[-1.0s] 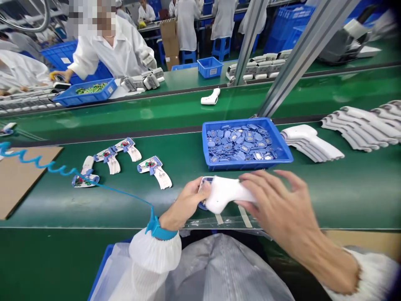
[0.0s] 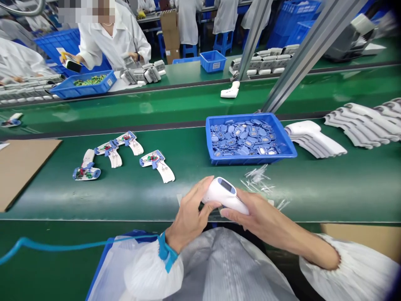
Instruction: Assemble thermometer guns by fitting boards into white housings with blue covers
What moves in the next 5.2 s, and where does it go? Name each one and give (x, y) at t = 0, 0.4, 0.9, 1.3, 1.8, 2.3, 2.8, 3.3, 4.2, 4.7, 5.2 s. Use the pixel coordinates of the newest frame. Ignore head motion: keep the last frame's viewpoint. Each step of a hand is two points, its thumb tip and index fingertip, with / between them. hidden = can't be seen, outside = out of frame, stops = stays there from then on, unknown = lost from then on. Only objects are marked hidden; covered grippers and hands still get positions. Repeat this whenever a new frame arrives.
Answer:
thermometer body with circuit board: (224, 196) (207, 199) (198, 199) (198, 194) (202, 185) (199, 173) (214, 174) (223, 196) (208, 202) (186, 182) (125, 106)
white housing half shell: (223, 197) (206, 201) (198, 199) (198, 194) (202, 185) (199, 175) (214, 174) (223, 196) (208, 202) (186, 182) (125, 106)
small blue cover: hidden hidden hidden hidden hidden (215, 169) (224, 170) (250, 202) hidden hidden hidden
left hand: (218, 201)/(214, 180) (220, 206)/(215, 196) (210, 204)/(207, 195) (212, 199)/(206, 191) (195, 188)/(197, 185) (207, 181)/(205, 176) (221, 180)/(217, 177) (206, 171)/(202, 191) (195, 162)/(198, 181) (196, 190)/(190, 179) (126, 111)/(118, 112)
right hand: (224, 209)/(226, 209) (202, 174)/(212, 191) (197, 171)/(208, 196) (198, 166)/(205, 187) (214, 141)/(213, 138) (215, 166)/(208, 165) (223, 175)/(214, 170) (240, 199)/(235, 190) (206, 205)/(209, 206) (203, 191)/(198, 186) (158, 172)/(166, 168)

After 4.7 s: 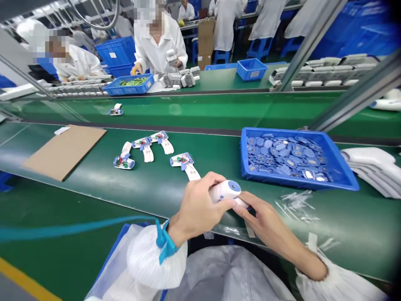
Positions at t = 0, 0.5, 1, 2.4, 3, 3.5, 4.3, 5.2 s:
thermometer body with circuit board: (226, 192) (172, 109) (230, 112) stops
thermometer body with circuit board: (185, 164) (186, 164) (230, 192) (248, 189) (241, 204) (236, 210) (213, 187) (231, 180)
white housing half shell: (226, 192) (172, 109) (230, 112) stops
white housing half shell: hidden hidden hidden (337, 176) (238, 203) (235, 208) (212, 189) (229, 182)
left hand: (234, 202)/(227, 189) (169, 113)/(162, 113) (239, 202)/(237, 193) (242, 182)/(246, 191) (260, 215)/(251, 200) (245, 218)/(246, 209) (215, 197)/(210, 189) (244, 191)/(242, 185)
right hand: (236, 204)/(229, 197) (188, 174)/(195, 171) (247, 191)/(242, 188) (376, 200)/(364, 184) (246, 192)/(242, 187) (233, 180)/(245, 205) (257, 151)/(251, 153) (256, 179)/(240, 174)

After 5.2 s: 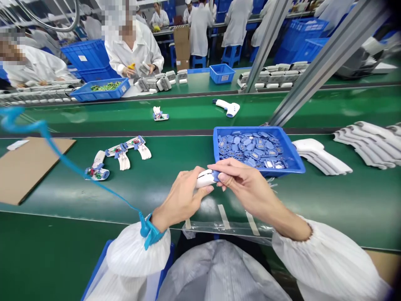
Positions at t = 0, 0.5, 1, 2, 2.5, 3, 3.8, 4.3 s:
thermometer body with circuit board: (206, 178) (217, 183) (221, 200) (200, 206) (179, 173) (231, 119) stops
thermometer body with circuit board: (160, 115) (160, 115) (160, 115) (160, 115) (160, 115) (203, 109) (213, 191) (215, 191)
white housing half shell: (206, 180) (217, 183) (221, 200) (200, 206) (179, 173) (231, 119) stops
small blue cover: (216, 176) (230, 181) (247, 207) (214, 186) (203, 178) hidden hidden hidden
left hand: (213, 187)/(211, 181) (221, 188)/(217, 184) (210, 174)/(202, 191) (183, 172)/(185, 188) (171, 153)/(161, 169) (175, 143)/(170, 148) (220, 196)/(220, 190) (214, 187)/(209, 186)
right hand: (217, 174)/(206, 171) (224, 182)/(220, 175) (234, 205)/(231, 194) (200, 212)/(202, 227) (211, 167)/(210, 168) (204, 115)/(207, 111) (223, 187)/(218, 186) (276, 200)/(280, 199)

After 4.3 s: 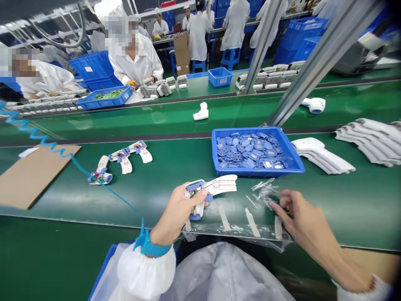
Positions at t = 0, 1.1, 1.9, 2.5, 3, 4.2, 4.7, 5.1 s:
thermometer body with circuit board: (208, 191) (209, 198) (195, 212) (190, 208) (192, 197) (206, 181) (206, 197) (202, 198)
white housing half shell: hidden (260, 193) (191, 214) (185, 210) (189, 199) (206, 182) (205, 198) (201, 198)
small blue cover: hidden hidden hidden hidden hidden (220, 179) (232, 203) (224, 208)
left hand: (208, 187)/(205, 187) (199, 175)/(218, 192) (211, 210)/(212, 205) (211, 207)/(204, 201) (193, 203)/(185, 198) (212, 188)/(211, 185) (198, 174)/(195, 190) (198, 173)/(193, 190)
right hand: (273, 199)/(278, 198) (289, 212)/(285, 193) (192, 179)/(204, 198) (203, 170)/(205, 193) (222, 154)/(221, 158) (216, 183)/(210, 177) (220, 201)/(221, 195) (207, 198)/(208, 196)

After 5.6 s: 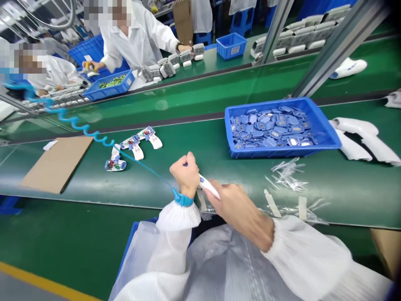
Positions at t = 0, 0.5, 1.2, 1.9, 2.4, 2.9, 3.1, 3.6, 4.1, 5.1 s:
thermometer body with circuit board: (205, 185) (184, 160) (187, 97) stops
thermometer body with circuit board: (150, 136) (150, 136) (202, 157) (227, 172) (240, 174) (231, 175) (233, 181) (217, 190) (218, 181) (210, 159)
white housing half shell: (205, 185) (184, 160) (187, 97) stops
white housing half shell: (351, 146) (351, 146) (351, 146) (351, 146) (320, 158) (281, 174) (238, 179) (216, 191) (216, 182) (210, 160)
small blue cover: (222, 171) (206, 158) hidden hidden hidden hidden hidden (175, 94) stops
left hand: (190, 149)/(196, 166) (181, 152)/(175, 151) (208, 162)/(199, 155) (226, 165)/(226, 168) (225, 164)/(235, 174) (219, 160)/(236, 169) (238, 176)/(237, 172) (230, 190)/(232, 190) (232, 188)/(224, 184) (217, 166)/(211, 164)
right hand: (205, 187)/(209, 190) (222, 177)/(227, 163) (210, 152)/(208, 154) (333, 158)/(343, 157) unknown

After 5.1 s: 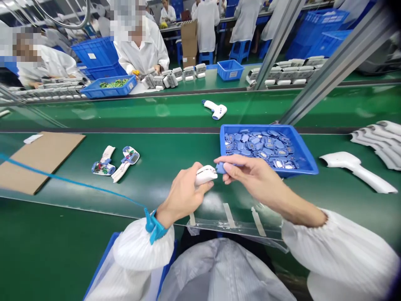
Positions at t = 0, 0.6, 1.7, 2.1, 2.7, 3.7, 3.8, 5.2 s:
thermometer body with circuit board: (204, 175) (218, 173) (198, 195) (197, 191) (175, 109) stops
thermometer body with circuit board: (126, 162) (126, 162) (126, 162) (126, 162) (126, 162) (227, 196) (234, 200) (243, 193)
white housing half shell: (204, 176) (218, 174) (198, 195) (197, 191) (175, 109) stops
white housing half shell: (355, 168) (355, 168) (355, 168) (355, 168) (355, 168) (355, 168) (355, 168) (321, 196)
left hand: (210, 181)/(205, 179) (220, 182)/(219, 178) (184, 161)/(190, 180) (187, 165)/(185, 180) (127, 133)/(122, 138) (235, 203)/(231, 198) (240, 205)/(237, 200) (246, 188)/(246, 191)
right hand: (224, 164)/(214, 161) (225, 178)/(218, 170) (198, 202)/(202, 205) (196, 198)/(201, 201) (231, 200)/(229, 188) (245, 202)/(235, 192) (256, 201)/(244, 191) (329, 210)/(337, 197)

